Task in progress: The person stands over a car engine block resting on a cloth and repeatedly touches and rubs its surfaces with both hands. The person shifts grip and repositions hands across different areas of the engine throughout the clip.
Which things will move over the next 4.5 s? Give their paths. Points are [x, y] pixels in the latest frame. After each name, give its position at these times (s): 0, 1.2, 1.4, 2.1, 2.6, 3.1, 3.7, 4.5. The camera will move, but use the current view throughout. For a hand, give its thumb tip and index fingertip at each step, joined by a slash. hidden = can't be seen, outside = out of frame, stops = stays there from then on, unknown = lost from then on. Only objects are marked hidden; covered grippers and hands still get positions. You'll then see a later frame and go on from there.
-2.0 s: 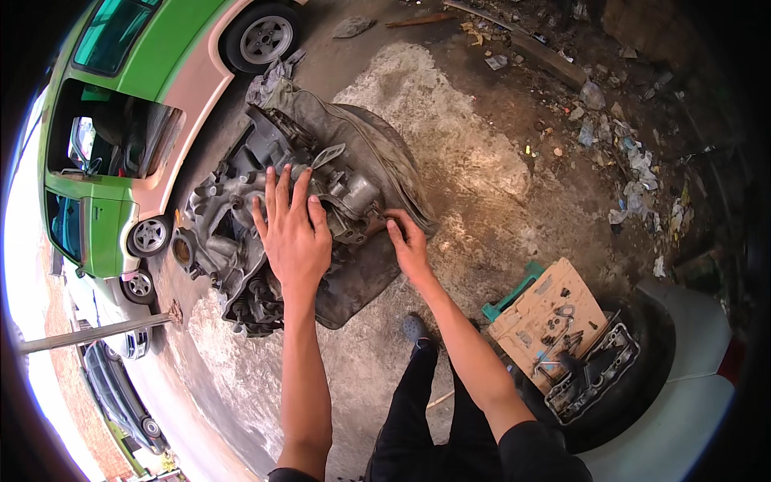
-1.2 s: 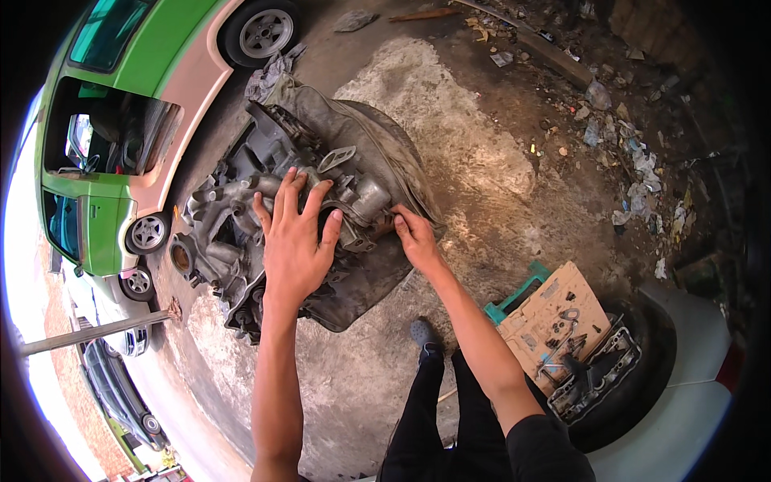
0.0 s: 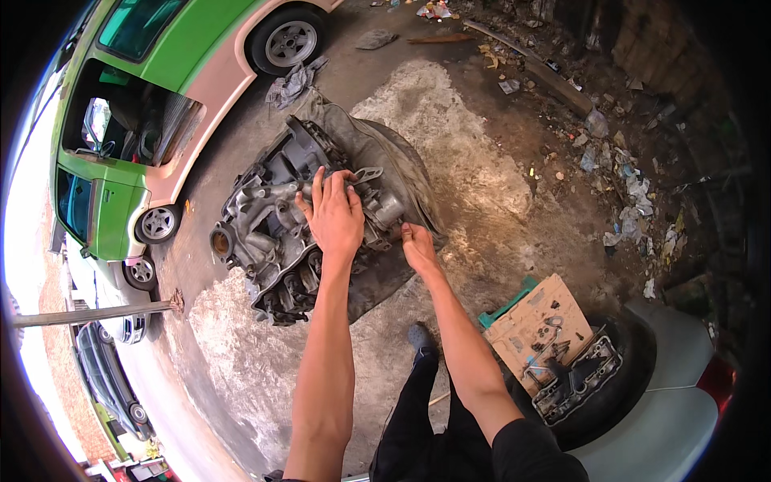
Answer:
small metal wrench: [401, 224] [401, 222] [403, 223] [407, 224] [409, 227] [417, 228] [417, 228] [408, 219]
left hand: [347, 188]/[347, 177] [363, 216]/[365, 205] [360, 218]/[365, 207] [361, 218]/[365, 207] [362, 219]/[364, 211] [372, 220]/[375, 210] [369, 216]/[370, 210] [366, 217]/[368, 213]
right hand: [402, 220]/[401, 233] [398, 218]/[396, 226] [401, 219]/[397, 227] [403, 219]/[400, 227] [408, 222]/[408, 232] [412, 223]/[413, 235] [413, 224]/[412, 234] [403, 219]/[402, 217]

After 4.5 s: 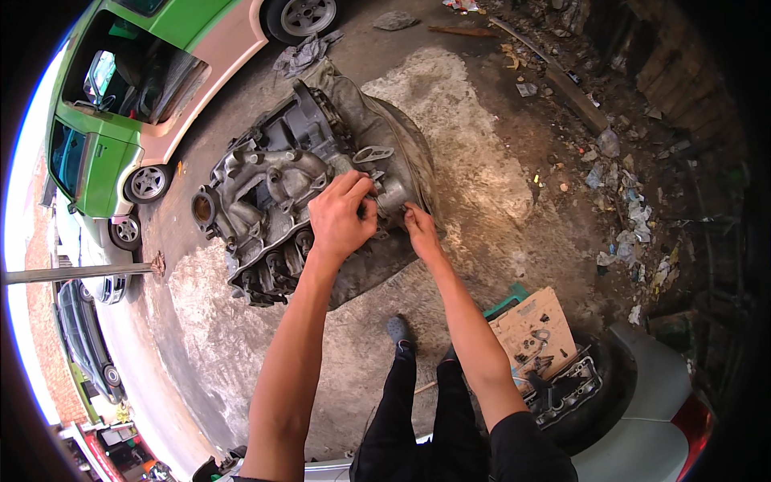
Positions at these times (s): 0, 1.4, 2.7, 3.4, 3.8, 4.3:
right hand: [403, 207]/[401, 204] [406, 207]/[407, 234] [413, 205]/[404, 217] stops

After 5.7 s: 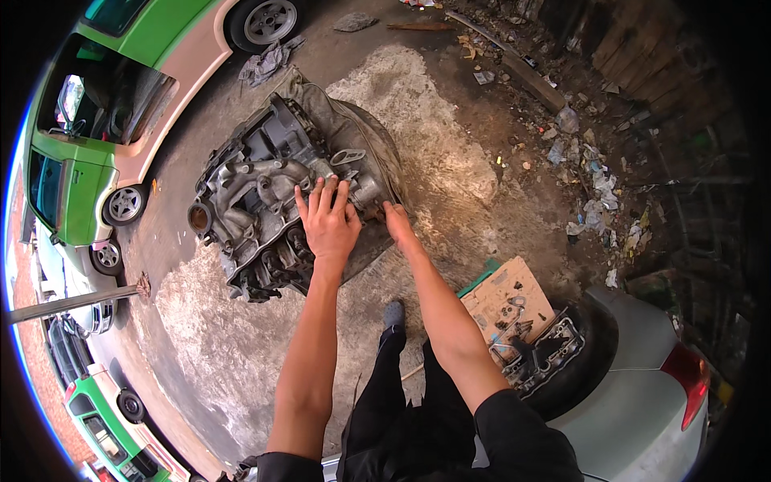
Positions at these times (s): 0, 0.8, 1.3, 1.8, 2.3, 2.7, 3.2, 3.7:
small metal wrench: [385, 204] [381, 209] [379, 215] [383, 212] [388, 221] [392, 225] [385, 219] [395, 225]
left hand: [342, 205]/[344, 180] [342, 194]/[344, 179] [344, 194]/[345, 180] [348, 198]/[345, 184] [354, 207]/[354, 186] [358, 212]/[355, 189] [352, 206]/[351, 185] [359, 211]/[358, 190]
right hand: [386, 199]/[383, 214] [387, 226]/[388, 229] [385, 226]/[388, 227] [377, 223]/[388, 232] [385, 224]/[392, 233] [388, 227]/[392, 232] [384, 225]/[389, 231] [391, 230]/[393, 226]

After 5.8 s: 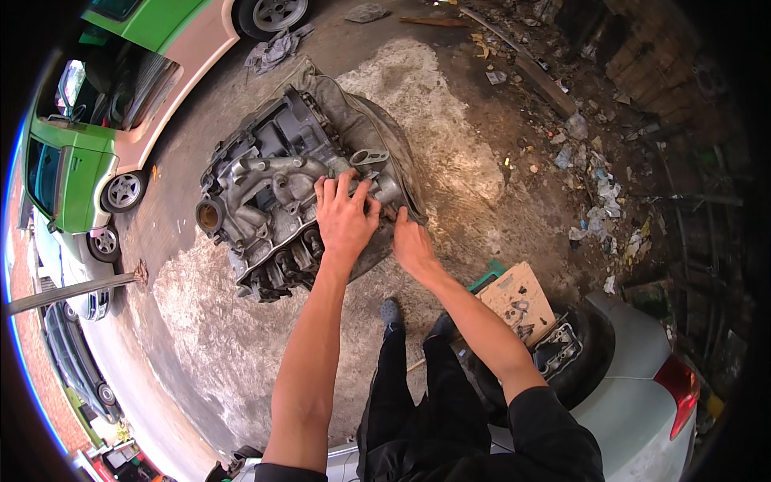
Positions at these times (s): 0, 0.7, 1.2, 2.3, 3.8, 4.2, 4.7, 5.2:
small metal wrench: [396, 211] [395, 209] [407, 225] [401, 213] [403, 212] [408, 212] [403, 208] [401, 207]
left hand: [368, 199]/[367, 184] [368, 202]/[367, 186] [365, 199]/[367, 184] [370, 203]/[370, 187] [354, 227]/[342, 192] [349, 233]/[342, 192] [344, 232]/[342, 193] unknown
right hand: [398, 239]/[406, 212] [389, 209]/[396, 191] [411, 229]/[414, 224] [402, 225]/[397, 208] [403, 217]/[405, 214] [407, 217]/[411, 220] [400, 217]/[406, 213] [405, 223]/[405, 211]

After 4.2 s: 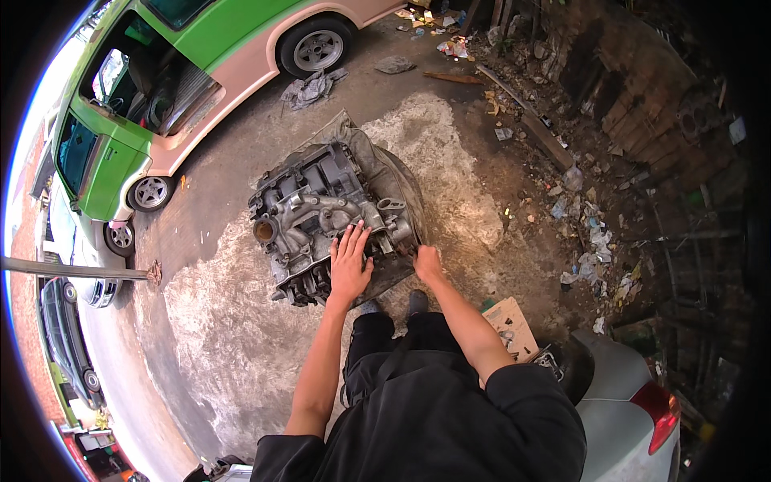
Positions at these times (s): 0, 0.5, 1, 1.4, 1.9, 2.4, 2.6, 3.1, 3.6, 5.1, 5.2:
right hand: [414, 253]/[418, 256] [409, 252]/[414, 250] [413, 258]/[413, 248] [414, 253]/[412, 243] [413, 251]/[414, 251] [409, 255]/[411, 243] stops

